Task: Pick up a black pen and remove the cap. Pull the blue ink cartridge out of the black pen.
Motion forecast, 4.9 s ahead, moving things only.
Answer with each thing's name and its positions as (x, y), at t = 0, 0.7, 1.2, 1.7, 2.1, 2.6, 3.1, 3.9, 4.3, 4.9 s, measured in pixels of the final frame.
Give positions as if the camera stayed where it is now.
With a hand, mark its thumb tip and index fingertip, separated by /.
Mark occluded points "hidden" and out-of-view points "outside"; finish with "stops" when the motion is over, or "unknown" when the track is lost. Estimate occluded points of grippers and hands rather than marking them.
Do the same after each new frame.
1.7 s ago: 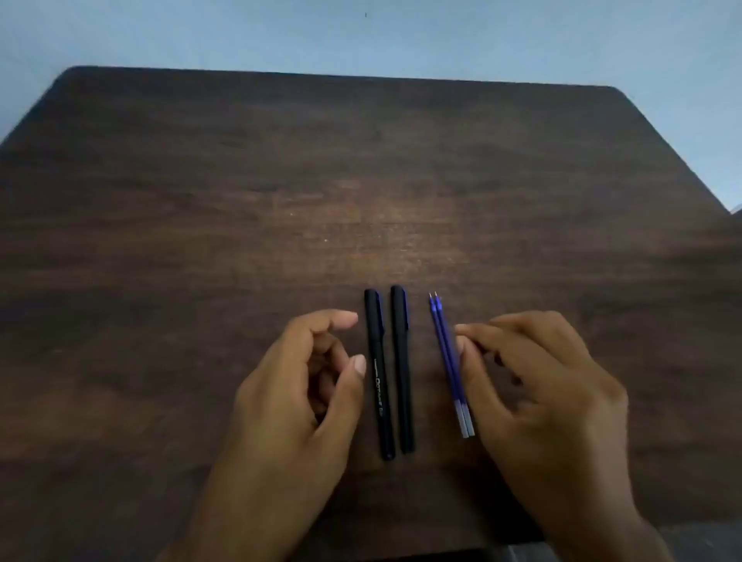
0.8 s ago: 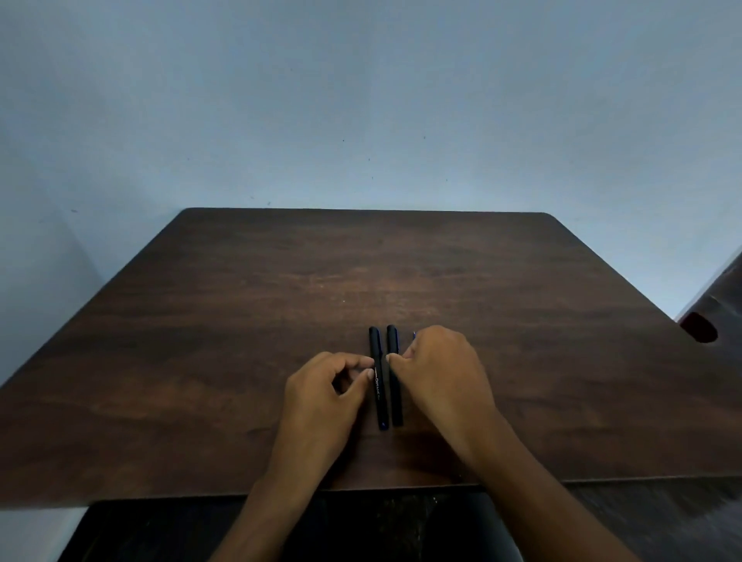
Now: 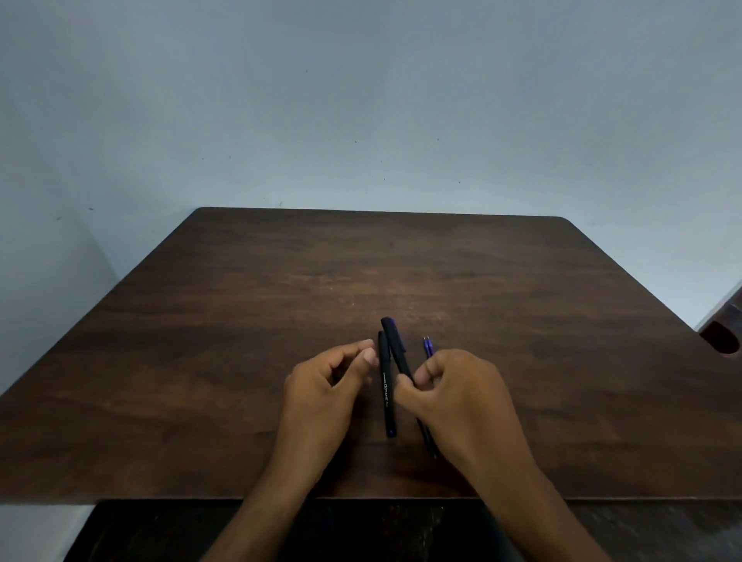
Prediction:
black pen barrel: (417, 408) (420, 388) (421, 388) (438, 421) (450, 427) (451, 428) (451, 425) (424, 417) (424, 410) (424, 407)
black pen cap: (393, 336) (390, 350) (390, 348) (362, 331) (355, 345) stops
black pen grip with blue tip: hidden hidden hidden (401, 373) (410, 366) (410, 368) (410, 360) (382, 361) (383, 358) (382, 355)
left hand: (371, 352)/(381, 345) (389, 349)/(401, 347) (389, 346)/(401, 346) (361, 324)/(349, 310) (370, 334)/(352, 330) (367, 336)/(346, 332) (356, 330)/(352, 325) (392, 370)/(397, 365) (382, 363)/(389, 341) (379, 357)/(391, 337)
right hand: (395, 374)/(418, 399) (396, 364)/(390, 397) (402, 364)/(383, 380) (421, 388)/(416, 424) (425, 385)/(409, 398) (425, 387)/(409, 399) (428, 383)/(407, 396) (399, 383)/(389, 419) (400, 380)/(381, 400) (402, 377)/(381, 391)

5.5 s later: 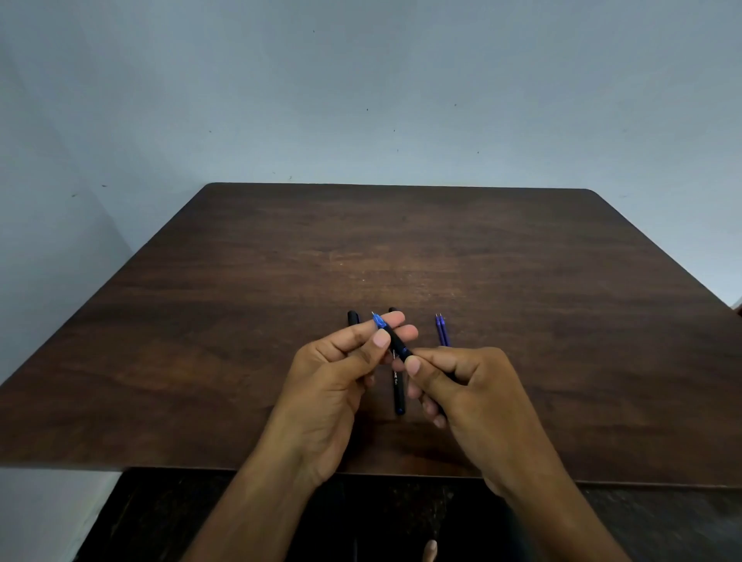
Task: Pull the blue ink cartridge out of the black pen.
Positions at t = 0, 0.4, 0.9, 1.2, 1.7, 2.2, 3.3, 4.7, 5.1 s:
black pen grip with blue tip: (388, 331) (385, 331) (382, 330) (386, 329) (384, 329) (378, 326) (351, 361) (359, 365) (354, 368)
left hand: (387, 338)/(402, 321) (394, 331)/(404, 319) (394, 328)/(391, 327) (388, 334)/(399, 318) (388, 326)/(402, 316) (388, 322)/(387, 325) (373, 346)/(349, 363) (383, 353)/(349, 357) (382, 350)/(347, 360)
right hand: (409, 355)/(388, 364) (407, 354)/(387, 369) (403, 354)/(386, 363) (406, 352)/(396, 373) (406, 352)/(390, 367) (405, 354)/(388, 354) (416, 356)/(403, 343) stops

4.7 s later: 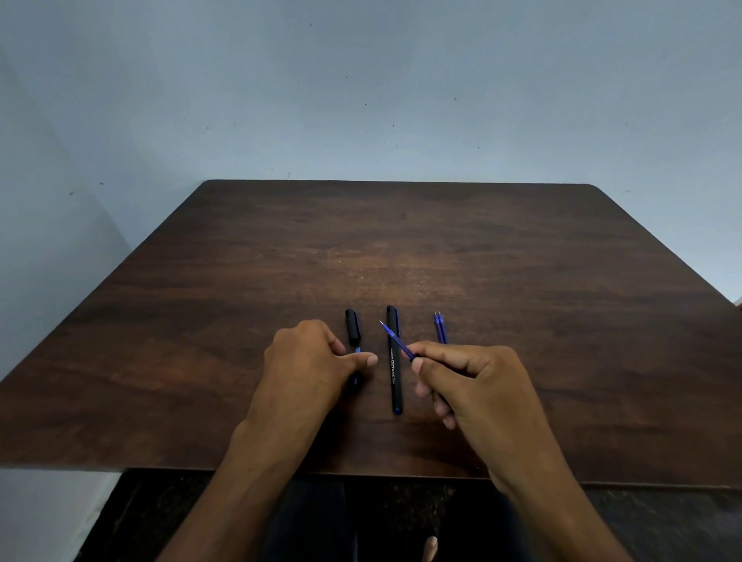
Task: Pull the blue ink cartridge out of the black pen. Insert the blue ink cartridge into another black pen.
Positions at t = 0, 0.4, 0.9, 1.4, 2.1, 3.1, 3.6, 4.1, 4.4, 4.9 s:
black pen barrel: (441, 387) (440, 388) (441, 393) (436, 385) (435, 389) (427, 396) (426, 402) (428, 403) (429, 404) (437, 365)
blue ink cartridge: (400, 343) (399, 343) (403, 346) (401, 336) (391, 332) (299, 358) (297, 364) (296, 365) (294, 367) (299, 346)
left hand: (381, 352)/(346, 356) (380, 348)/(344, 359) (374, 346)/(340, 339) (402, 343)/(410, 329) (382, 314)/(388, 316) (316, 314)/(306, 323) (319, 326)/(297, 336) (323, 331)/(285, 337) (313, 329)/(292, 340) (382, 320)/(369, 323)
right hand: (419, 357)/(405, 346) (418, 358)/(405, 345) (422, 359)/(408, 348) (416, 348)/(400, 334) (412, 351)/(402, 351) (406, 356)/(392, 359) (401, 360)/(392, 364) (398, 358)/(389, 361) (400, 358)/(393, 367) (430, 315)/(426, 320)

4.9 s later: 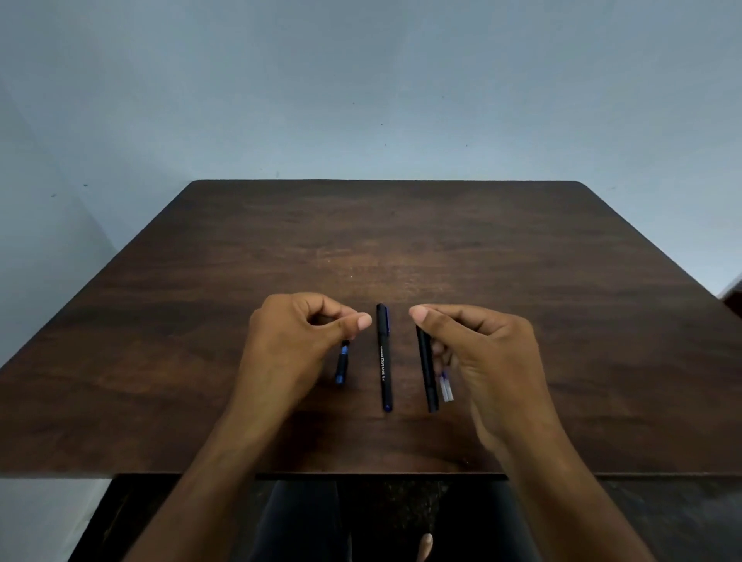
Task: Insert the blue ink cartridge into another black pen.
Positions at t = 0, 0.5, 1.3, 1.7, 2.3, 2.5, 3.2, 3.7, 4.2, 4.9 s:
black pen barrel: (425, 360) (404, 356) (374, 342) (374, 342) (342, 335) (349, 343) (360, 347) (357, 346) (347, 345) (272, 347)
blue ink cartridge: (288, 344) (293, 321) stops
blue ink cartridge: (444, 365) (444, 365) (444, 365) (458, 353) (472, 307) (472, 281) (418, 310) (409, 316) (398, 319) (317, 320)
left hand: (371, 316)/(358, 320) (426, 346)/(417, 327) (394, 340)/(385, 319) (394, 341)/(386, 320) (357, 336)/(361, 314) (364, 342)/(373, 326) (373, 345)/(381, 326) (369, 345)/(386, 325) (359, 343)/(371, 328) (285, 343)/(293, 327)
right hand: (418, 311)/(414, 316) (433, 319)/(430, 326) (430, 329)/(444, 341) (443, 334)/(460, 336) (472, 283)/(480, 297) (476, 268)/(479, 279) (430, 299)/(426, 307) (405, 320)/(403, 331) (423, 301)/(419, 309) (329, 341)/(359, 358)

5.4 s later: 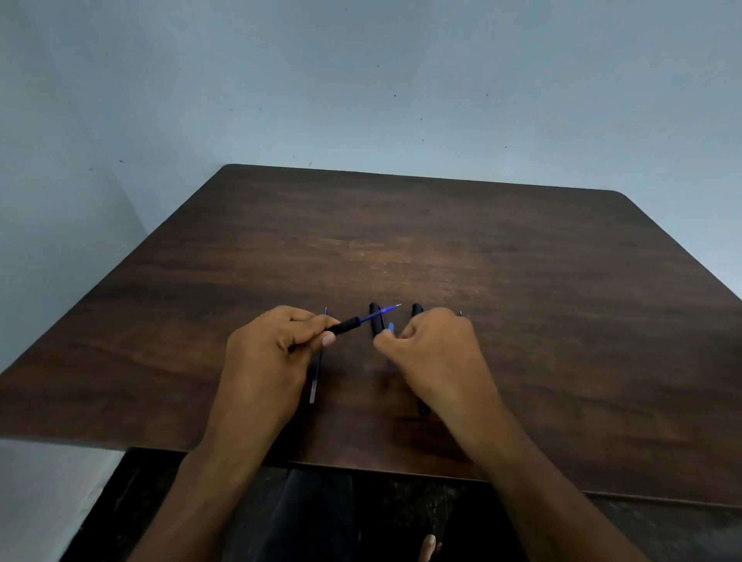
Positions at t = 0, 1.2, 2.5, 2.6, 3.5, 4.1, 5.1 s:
black pen barrel: (318, 337) (371, 335) (374, 338) (373, 337) (368, 333) (369, 333) (363, 334)
black pen grip with blue tip: (388, 341) (473, 306) (444, 319) (444, 319) (438, 319) (438, 323) (431, 323)
blue ink cartridge: (372, 315) (428, 320) hidden hidden hidden hidden hidden
left hand: (327, 334)/(339, 319) (381, 334)/(394, 318) (385, 337)/(400, 321) (385, 336)/(398, 320) (379, 335)/(395, 320) (378, 334)/(391, 319) (361, 334)/(384, 329)
right hand: (381, 332)/(404, 364) (469, 312)/(457, 308) (436, 322)/(431, 329) (432, 321)/(431, 330) (453, 308)/(456, 308) (450, 307)/(453, 330) (447, 321)/(446, 320)

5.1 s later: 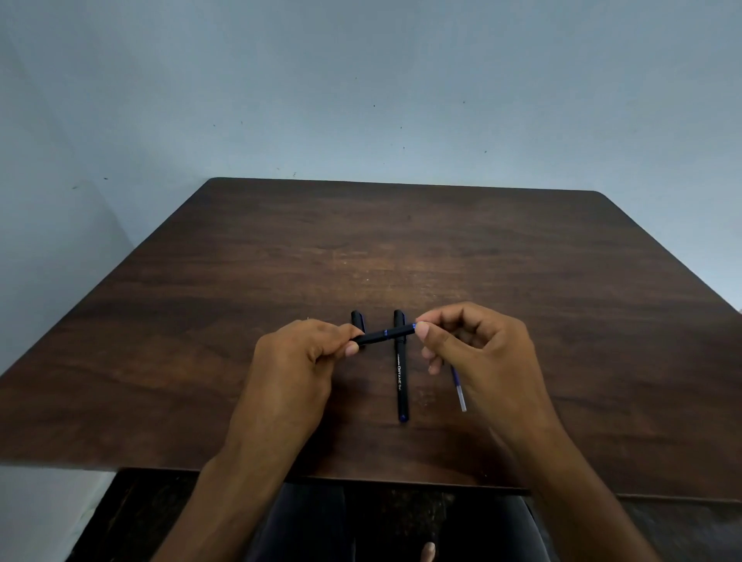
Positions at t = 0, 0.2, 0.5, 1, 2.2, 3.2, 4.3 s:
black pen barrel: (341, 343) (341, 344) (342, 345) (344, 345) (341, 349) (291, 343) (284, 341)
black pen cap: (358, 322) (358, 322) (358, 322) (358, 322) (358, 322) (358, 322) (372, 303)
black pen grip with blue tip: (406, 329) (408, 329) (408, 332) (410, 331) (407, 332) (348, 314) (341, 309)
left hand: (339, 343)/(362, 337) (349, 342)/(364, 338) (353, 341)/(369, 339) (352, 345)/(366, 330) (350, 347)/(365, 332) (300, 343)/(305, 321) (297, 342)/(305, 319)
right hand: (421, 327)/(420, 326) (420, 319)/(423, 336) (420, 330)/(419, 326) (423, 335)/(420, 324) (418, 332)/(416, 322) (369, 321)/(368, 324) (372, 311)/(368, 296)

